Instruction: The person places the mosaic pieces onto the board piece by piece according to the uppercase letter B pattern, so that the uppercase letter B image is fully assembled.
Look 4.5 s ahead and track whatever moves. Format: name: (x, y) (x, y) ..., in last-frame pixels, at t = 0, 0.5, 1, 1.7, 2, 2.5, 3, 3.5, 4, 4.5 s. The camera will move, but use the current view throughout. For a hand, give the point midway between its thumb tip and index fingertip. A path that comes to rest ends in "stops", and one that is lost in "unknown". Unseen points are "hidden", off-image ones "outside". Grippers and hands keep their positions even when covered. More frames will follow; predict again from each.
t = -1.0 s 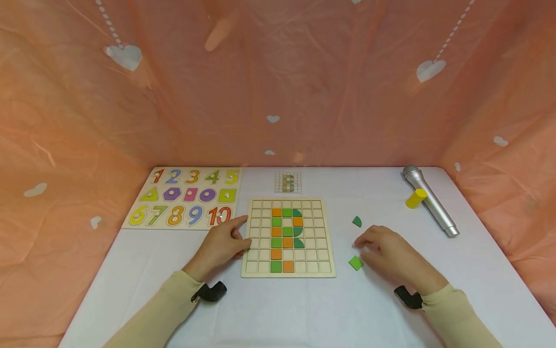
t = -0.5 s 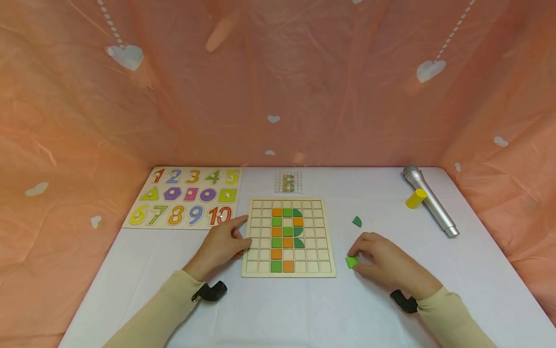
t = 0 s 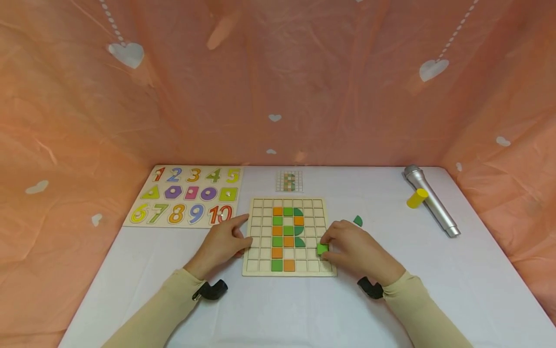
light green square mosaic piece: (322, 249) (301, 251) stops
dark green quarter-circle mosaic piece: (358, 220) (358, 220) (358, 220) (358, 220) (358, 221) (359, 221) (353, 222) (346, 226) (317, 247) (302, 264)
right hand: (320, 252) (299, 255) (298, 255) (306, 245) (330, 226) (355, 220) (350, 223) (343, 229) (314, 251) (300, 266)

